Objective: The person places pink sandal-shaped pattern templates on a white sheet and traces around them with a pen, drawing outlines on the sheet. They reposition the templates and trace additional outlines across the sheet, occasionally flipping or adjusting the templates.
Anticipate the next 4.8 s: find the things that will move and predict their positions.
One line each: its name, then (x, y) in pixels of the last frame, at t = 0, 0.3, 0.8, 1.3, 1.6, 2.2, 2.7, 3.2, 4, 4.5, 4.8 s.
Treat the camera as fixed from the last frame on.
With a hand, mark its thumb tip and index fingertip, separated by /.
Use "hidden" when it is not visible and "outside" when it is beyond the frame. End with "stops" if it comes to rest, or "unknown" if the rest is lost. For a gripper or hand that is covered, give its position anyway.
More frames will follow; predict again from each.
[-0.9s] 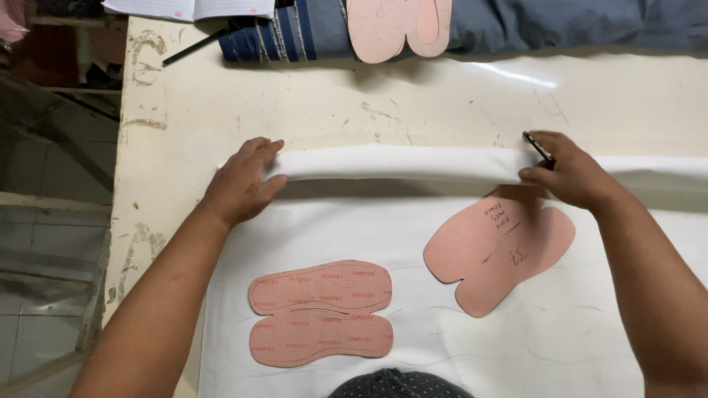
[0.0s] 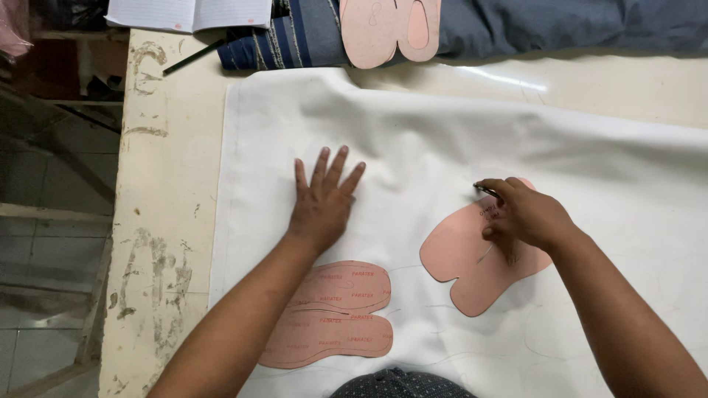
pink sandal template with red print: (323, 314) (321, 316) (323, 313) (326, 309) (331, 310) (333, 223) (315, 219) stops
wide pink template with handwriting: (492, 247) (494, 247) (514, 132) (527, 122) stops
black pen: (489, 191) (473, 225) (564, 85) (393, 237) (409, 295) (417, 218) (411, 215) (398, 222) (395, 223) (388, 225) (388, 224)
left hand: (356, 202)/(362, 167) (373, 303)/(377, 267) (325, 331)/(312, 294) (313, 325)/(300, 295) (310, 320)/(291, 292) (262, 268)/(242, 247) (260, 268)/(241, 240) (259, 267)/(245, 242) stops
right hand: (489, 234)/(484, 189) (485, 268)/(464, 212) (520, 118)/(549, 98) (390, 246)/(405, 248) (387, 321)/(391, 317) (392, 234)/(396, 226) (380, 236)/(386, 233) (379, 239)/(386, 232) (378, 240)/(385, 238) stops

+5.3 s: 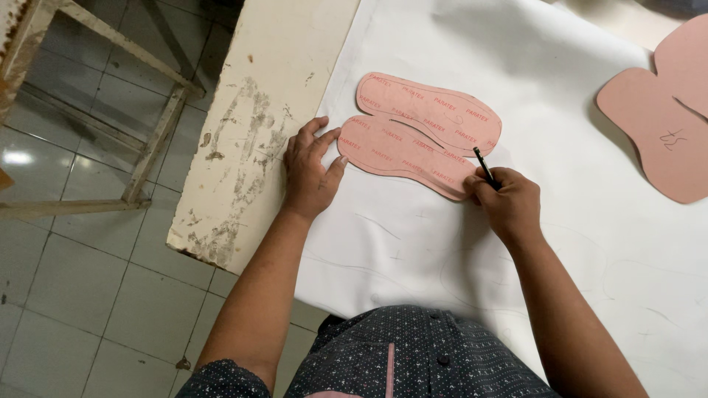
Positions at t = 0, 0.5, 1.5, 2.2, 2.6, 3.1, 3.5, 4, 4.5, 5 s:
black pen: (485, 168) (483, 169) (469, 140) (366, 159) (359, 96) (373, 58) (500, 90) (484, 158) (484, 203) (469, 188)
left hand: (343, 162)/(339, 133) (344, 161)/(338, 133) (441, 187)/(432, 162) (454, 193)/(458, 166) (441, 186)/(436, 163) (434, 182)/(430, 161) (437, 186)/(431, 164) (440, 188)/(431, 169) (431, 128)/(415, 148) (423, 121)/(408, 147)
right hand: (471, 178)/(477, 180) (470, 179)/(476, 180) (451, 151)/(452, 146) (361, 169)/(370, 166) (342, 106)/(346, 108) (353, 67)/(362, 70) (481, 92)/(486, 90) (476, 160)/(481, 154) (471, 203)/(477, 197) (452, 192)/(460, 190)

